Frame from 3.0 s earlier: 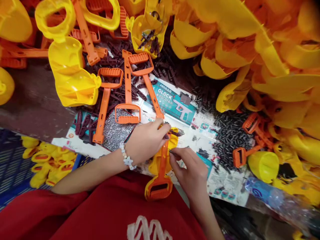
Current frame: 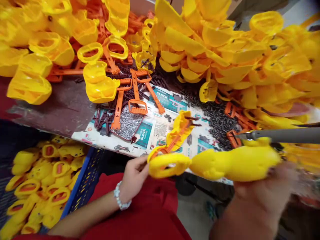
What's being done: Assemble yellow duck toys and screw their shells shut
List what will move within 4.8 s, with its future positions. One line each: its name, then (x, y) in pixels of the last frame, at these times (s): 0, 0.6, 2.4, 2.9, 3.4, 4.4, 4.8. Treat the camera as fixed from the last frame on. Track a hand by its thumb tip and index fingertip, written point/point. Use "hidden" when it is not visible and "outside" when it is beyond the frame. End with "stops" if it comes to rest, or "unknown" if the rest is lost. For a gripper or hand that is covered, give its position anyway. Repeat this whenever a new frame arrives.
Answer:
yellow duck shell half with screw holes: (176, 137) (172, 127) (205, 126) (156, 154) (163, 134) (169, 130) (168, 131)
plain yellow duck shell half: (220, 164) (196, 153) (200, 108) (116, 138) (167, 158) hidden hidden
orange plastic pull handle: (173, 143) (167, 136) (202, 120) (149, 155) (161, 142) (198, 128) (197, 129)
left hand: (157, 160)/(158, 164) (148, 145)/(154, 143) (167, 151)/(167, 142) unknown
right hand: (258, 150)/(234, 142) (202, 143)/(218, 135) (190, 133)/(192, 123) (165, 136)/(164, 128) (202, 125)/(196, 138) (161, 139)/(170, 121) (161, 140)/(171, 121)

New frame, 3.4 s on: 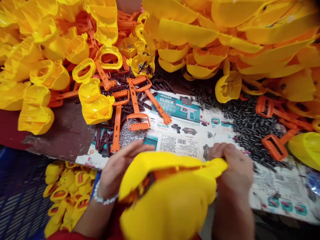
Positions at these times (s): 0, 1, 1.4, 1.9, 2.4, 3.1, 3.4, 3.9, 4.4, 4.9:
yellow duck shell half with screw holes: (167, 162) (174, 156) (173, 156) (172, 159) (171, 156) (173, 160) (175, 162) (184, 178) (177, 175) (176, 174)
plain yellow duck shell half: (173, 200) hidden hidden hidden hidden hidden hidden (182, 159) (176, 158) (175, 158)
orange plastic pull handle: (165, 173) (215, 156) (213, 156) (213, 155) (212, 155) (213, 156) (214, 157) hidden hidden hidden
left hand: (128, 159)/(143, 139) (156, 152)/(163, 135) (151, 162)/(162, 142) (149, 164)/(159, 142) (156, 163)/(158, 138) (165, 160)/(162, 141) (168, 162)/(164, 142) (178, 196)/(177, 150) (183, 184)/(171, 148) (177, 175)/(173, 148)
right hand: (221, 145)/(214, 159) (164, 171)/(175, 143) (164, 171)/(177, 142) (163, 174)/(174, 147) (166, 169)/(173, 145) (171, 168)/(172, 148) (172, 171)/(174, 149) (192, 168)/(188, 152) (195, 162)/(186, 155) (196, 163)/(187, 155)

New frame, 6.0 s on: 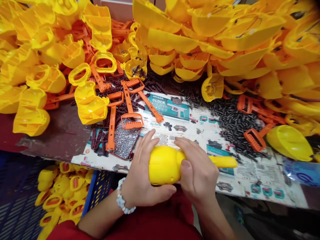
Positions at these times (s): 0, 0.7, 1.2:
yellow duck shell half with screw holes: (170, 173) (172, 167) (171, 165)
left hand: (178, 189)/(161, 139) (177, 177)/(167, 144) (177, 172)/(167, 144)
right hand: (186, 159)/(176, 145) (191, 154)/(180, 147) (188, 147)/(178, 147)

